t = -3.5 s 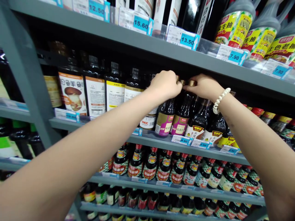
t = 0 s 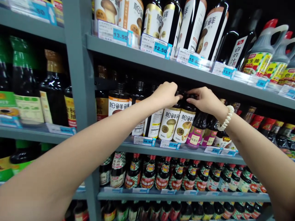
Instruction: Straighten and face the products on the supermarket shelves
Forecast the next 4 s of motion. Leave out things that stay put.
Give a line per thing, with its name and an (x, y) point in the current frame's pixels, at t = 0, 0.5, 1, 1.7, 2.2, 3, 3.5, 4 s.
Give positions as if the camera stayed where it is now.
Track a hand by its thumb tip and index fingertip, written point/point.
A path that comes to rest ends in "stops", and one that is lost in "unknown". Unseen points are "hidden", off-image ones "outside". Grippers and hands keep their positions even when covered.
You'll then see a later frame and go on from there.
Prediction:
dark bottle with white and gold label: (185, 121) (185, 122) (185, 121) (185, 121) (180, 127) stops
white and orange mushroom-label bottle: (139, 107) (139, 107) (139, 107) (139, 107) (139, 107) (137, 117) stops
left hand: (181, 97)/(178, 94) (179, 96)/(179, 84) (169, 92)/(162, 86) (162, 94)/(159, 89) (149, 83)/(150, 79) (148, 85)/(139, 79) (146, 88)/(139, 80) (147, 86)/(138, 82)
right hand: (188, 99)/(185, 94) (188, 100)/(185, 94) (189, 99)/(185, 93) (189, 99)/(186, 94) (155, 94)/(167, 88) (149, 94)/(160, 92) stops

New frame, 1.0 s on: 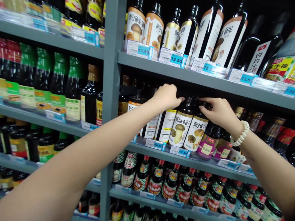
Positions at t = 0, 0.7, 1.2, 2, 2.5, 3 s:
dark bottle with white and gold label: (197, 129) (197, 129) (191, 134) stops
left hand: (182, 99)/(175, 93) (175, 101)/(173, 96) (164, 90)/(165, 86) (162, 92)/(155, 86) (160, 95)/(155, 88) (161, 93)/(154, 89)
right hand: (202, 107)/(198, 100) (202, 107)/(198, 101) (169, 101)/(180, 95) (163, 101)/(173, 99) stops

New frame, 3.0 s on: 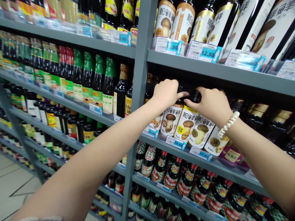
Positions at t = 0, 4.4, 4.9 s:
small green-capped bottle with green and white label: hidden (96, 135) (96, 141)
left hand: (186, 91)/(177, 87) (53, 178)/(62, 176) (104, 128)/(106, 127)
right hand: (187, 100)/(196, 96) (110, 128)/(116, 131) (112, 129)/(116, 132)

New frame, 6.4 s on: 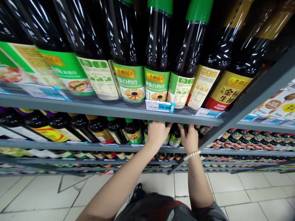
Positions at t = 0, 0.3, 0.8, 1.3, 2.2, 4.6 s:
small green-capped bottle with green and white label: (164, 139) (164, 138) (165, 139) (165, 139) (164, 139) (130, 151)
gold-capped bottle with red and gold label: (210, 66) (210, 66) (210, 66) (210, 66) (214, 72) (210, 73)
left hand: (170, 121)/(165, 119) (171, 123)/(167, 121) (170, 124)/(163, 126) unknown
right hand: (180, 125)/(182, 125) (180, 125)/(183, 124) (179, 125)/(183, 126) (281, 71)/outside (228, 11)/outside outside

